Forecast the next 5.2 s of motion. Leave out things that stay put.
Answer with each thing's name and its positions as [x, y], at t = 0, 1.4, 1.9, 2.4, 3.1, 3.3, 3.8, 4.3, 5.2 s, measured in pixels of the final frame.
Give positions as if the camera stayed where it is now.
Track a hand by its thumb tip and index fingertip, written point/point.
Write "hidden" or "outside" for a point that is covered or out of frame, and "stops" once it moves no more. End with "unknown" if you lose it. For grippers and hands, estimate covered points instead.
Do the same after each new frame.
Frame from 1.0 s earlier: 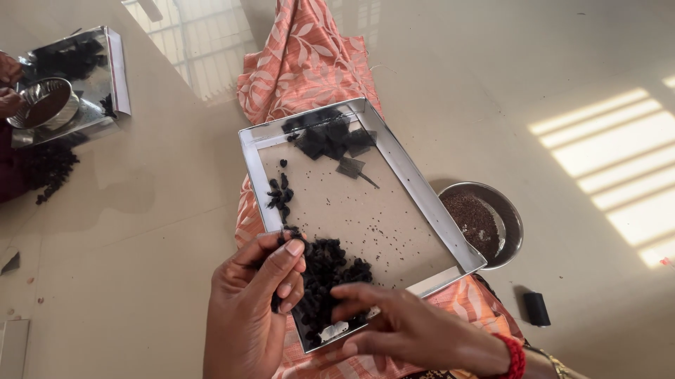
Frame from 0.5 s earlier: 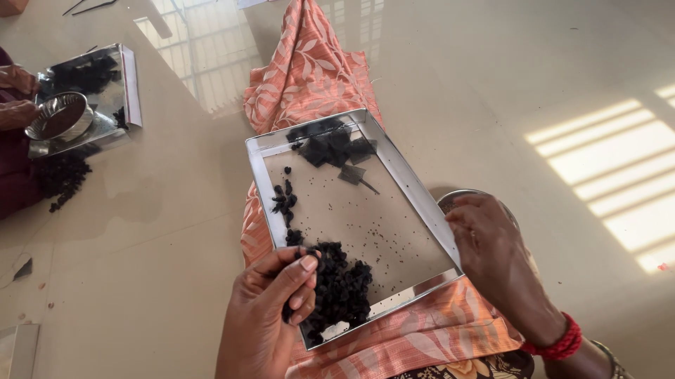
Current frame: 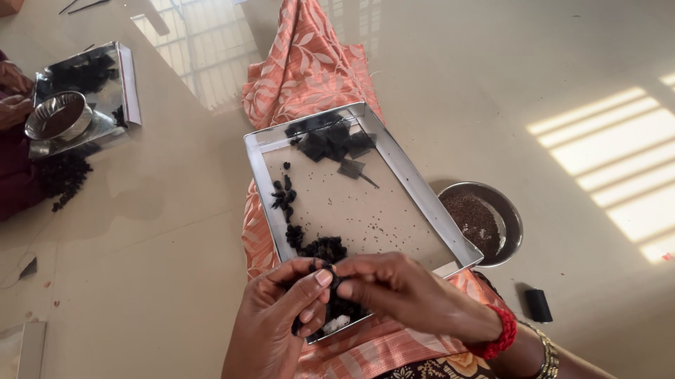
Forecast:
small black fabric bundle: [323, 284] [329, 289] [322, 297] [330, 292] [354, 298] [347, 295] [356, 302] [354, 300] [344, 305]
left hand: [319, 275]/[326, 270] [327, 285]/[332, 284] [323, 288]/[328, 289] [325, 286]/[331, 288] [350, 291]/[358, 286] [351, 285]/[358, 283] [355, 292]/[362, 287] [355, 286]/[357, 283] [341, 282]/[353, 282]
right hand: [342, 293]/[324, 289] [348, 292]/[327, 283] [428, 213]/[423, 190] [348, 299]/[332, 299] [362, 284]/[348, 283] [380, 256]/[369, 255] [368, 288]/[357, 292] [387, 268]/[370, 250] [454, 238]/[444, 236]

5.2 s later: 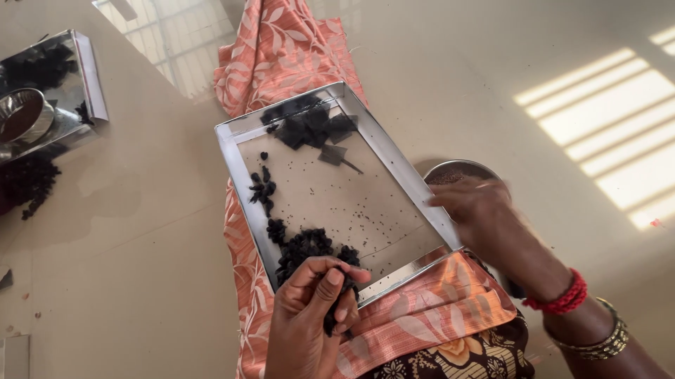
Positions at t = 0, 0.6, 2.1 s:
left hand: [334, 270]/[346, 269] [326, 270]/[331, 272] [317, 273]/[324, 268]
right hand: [451, 220]/[441, 218] [382, 242]/[357, 204] [440, 232]/[408, 240]

